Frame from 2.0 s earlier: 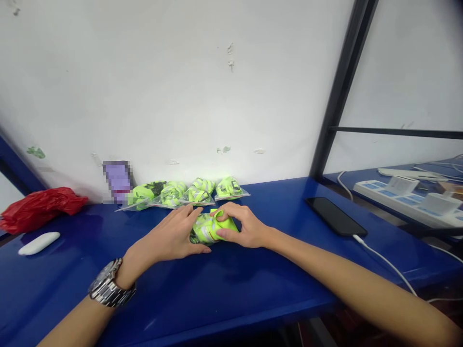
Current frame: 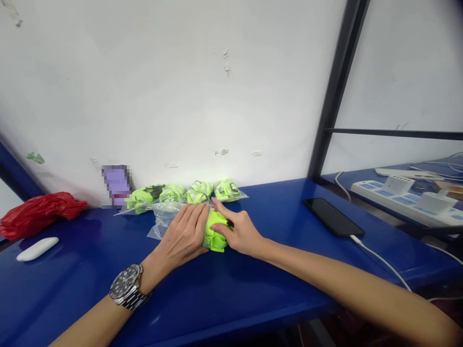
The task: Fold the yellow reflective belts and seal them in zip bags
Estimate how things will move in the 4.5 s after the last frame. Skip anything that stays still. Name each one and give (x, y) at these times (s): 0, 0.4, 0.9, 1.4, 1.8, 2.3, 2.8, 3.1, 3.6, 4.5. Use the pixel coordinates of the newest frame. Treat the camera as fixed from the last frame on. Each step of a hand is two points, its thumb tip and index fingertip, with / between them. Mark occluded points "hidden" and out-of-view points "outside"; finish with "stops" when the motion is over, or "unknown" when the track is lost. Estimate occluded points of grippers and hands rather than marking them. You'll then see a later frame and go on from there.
yellow reflective belt: (213, 232) (216, 230) (219, 237) (217, 233) (196, 229) (201, 235) (200, 231) (199, 233) (199, 226) (193, 216)
clear zip bag: (168, 220) (171, 220) (176, 220) (174, 218) (187, 224) (201, 235) (202, 231) (199, 233) (203, 227) (193, 217)
left hand: (214, 240)/(213, 209) (218, 241)/(218, 210) (224, 250)/(228, 218) (222, 248)/(221, 210) (224, 252)/(225, 221) (215, 249)/(208, 213) (216, 243)/(202, 207) (218, 247)/(211, 214) (210, 241)/(199, 208) (185, 207)/(182, 207)
right hand: (212, 226)/(211, 202) (216, 218)/(211, 194) (214, 235)/(212, 221) (214, 235)/(213, 220) (213, 228)/(219, 229) (205, 236)/(213, 229) (204, 230)/(213, 223) (204, 231)/(213, 227) (209, 221)/(218, 215) (214, 222)/(216, 217)

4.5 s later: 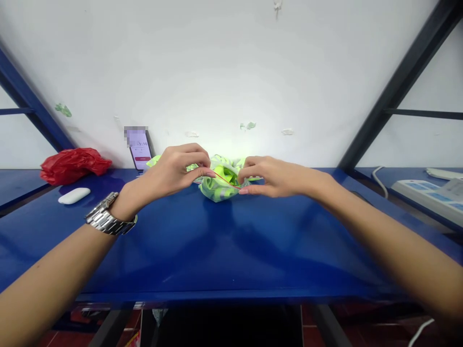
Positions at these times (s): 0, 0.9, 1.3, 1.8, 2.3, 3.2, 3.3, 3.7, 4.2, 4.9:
yellow reflective belt: (220, 183) (230, 192) (233, 187) (233, 187) (234, 190) stops
clear zip bag: (220, 184) (230, 188) (233, 184) (233, 184) (234, 187) stops
left hand: (214, 172)/(209, 172) (211, 161)/(211, 162) (210, 160)/(208, 155) (206, 160)/(209, 161) (215, 162)/(214, 163) (225, 163)/(222, 165) (226, 163)/(222, 167) (224, 164)/(219, 169) (219, 163)/(218, 167) (226, 165)/(222, 170)
right hand: (244, 193)/(243, 189) (261, 169)/(254, 168) (262, 163)/(266, 165) (263, 162)/(263, 166) (259, 166)/(259, 167) (256, 168)/(258, 169) (252, 168)/(253, 168) (246, 165)/(247, 168) (251, 163)/(252, 168) (244, 167)/(246, 170)

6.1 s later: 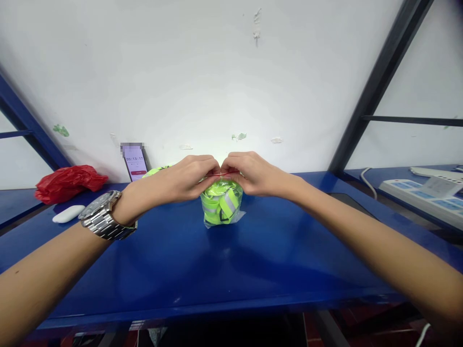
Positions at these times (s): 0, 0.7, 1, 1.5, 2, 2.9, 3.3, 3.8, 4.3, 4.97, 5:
yellow reflective belt: (221, 202) (221, 202) (219, 202) (210, 207) (211, 208) (244, 198) (266, 175) (267, 175) (270, 173) stops
clear zip bag: (221, 200) (221, 201) (220, 199) (211, 204) (213, 205) (244, 196) (266, 176) (267, 176) (273, 174) stops
yellow reflective belt: (154, 173) (154, 173) (154, 173) (154, 173) (154, 173) (154, 173) (154, 173) (146, 169) (222, 212) (223, 200) (223, 202)
clear zip bag: hidden (153, 177) (153, 177) (153, 177) (153, 177) (153, 177) (153, 177) (146, 169) (219, 213) (223, 198) (224, 200)
left hand: (221, 179)/(214, 182) (221, 179)/(215, 183) (211, 177)/(210, 181) (204, 180)/(215, 182) (213, 175)/(216, 181) (190, 176)/(194, 173) (147, 195)/(142, 191) (137, 165)/(137, 171) (224, 201)/(219, 214) (207, 197)/(198, 208) (208, 197)/(200, 208)
right hand: (229, 177)/(229, 180) (232, 178)/(232, 181) (235, 176)/(233, 180) (235, 180)/(236, 183) (247, 183)/(243, 180) (250, 198)/(238, 182) (278, 184)/(267, 170) (273, 183)/(266, 168) (217, 199)/(227, 215) (243, 201)/(254, 210) (243, 200)/(253, 209)

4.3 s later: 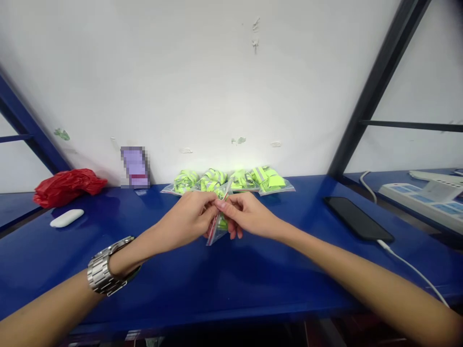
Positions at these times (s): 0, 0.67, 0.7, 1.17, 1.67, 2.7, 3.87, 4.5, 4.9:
yellow reflective belt: (221, 218) (222, 206) (222, 208) (223, 209) (215, 205) (245, 208) (230, 221) (228, 216) (233, 184)
clear zip bag: (218, 220) (222, 204) (223, 206) (228, 208) (220, 204) (188, 200) (213, 150) (197, 163) (197, 163)
left hand: (224, 206)/(218, 220) (206, 202)/(198, 213) (207, 202)/(199, 213) (199, 190)/(198, 195) (190, 193)/(195, 204) (154, 184)/(156, 193) (189, 154)/(188, 153) (215, 192)/(203, 201) (185, 166)/(184, 167)
right hand: (216, 204)/(226, 220) (242, 206)/(253, 215) (242, 205)/(253, 214) (241, 197)/(245, 197) (233, 204)/(236, 196) (261, 192)/(271, 196) (257, 194)/(254, 196) (254, 191)/(254, 187) unknown

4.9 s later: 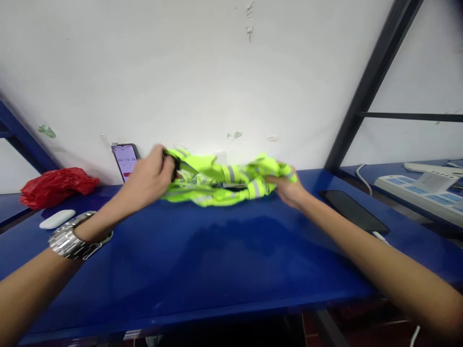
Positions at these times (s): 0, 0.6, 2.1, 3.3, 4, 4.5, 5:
yellow reflective belt: (224, 181) (216, 187) stops
left hand: (177, 163)/(176, 164) (226, 228)/(231, 216) (219, 229)/(217, 204) (205, 208)/(198, 187) (213, 222)/(212, 195) (217, 228)/(218, 202) (225, 237)/(235, 231)

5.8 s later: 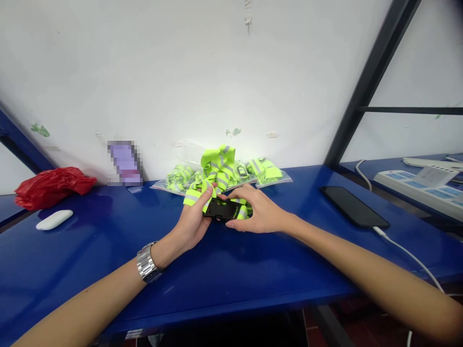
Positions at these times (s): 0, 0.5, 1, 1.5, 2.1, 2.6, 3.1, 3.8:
left hand: (213, 186)/(213, 183) (210, 185)/(203, 179) (214, 190)/(208, 180) (219, 193)/(214, 180) (223, 198)/(219, 185) (217, 194)/(210, 181) (213, 203)/(214, 192) (215, 210)/(223, 202)
right hand: (229, 222)/(227, 201) (215, 220)/(207, 209) (229, 187)/(212, 189) (241, 181)/(231, 185) (236, 187)/(233, 187) (233, 193)/(235, 189) (229, 200)/(233, 197) (220, 224)/(223, 214)

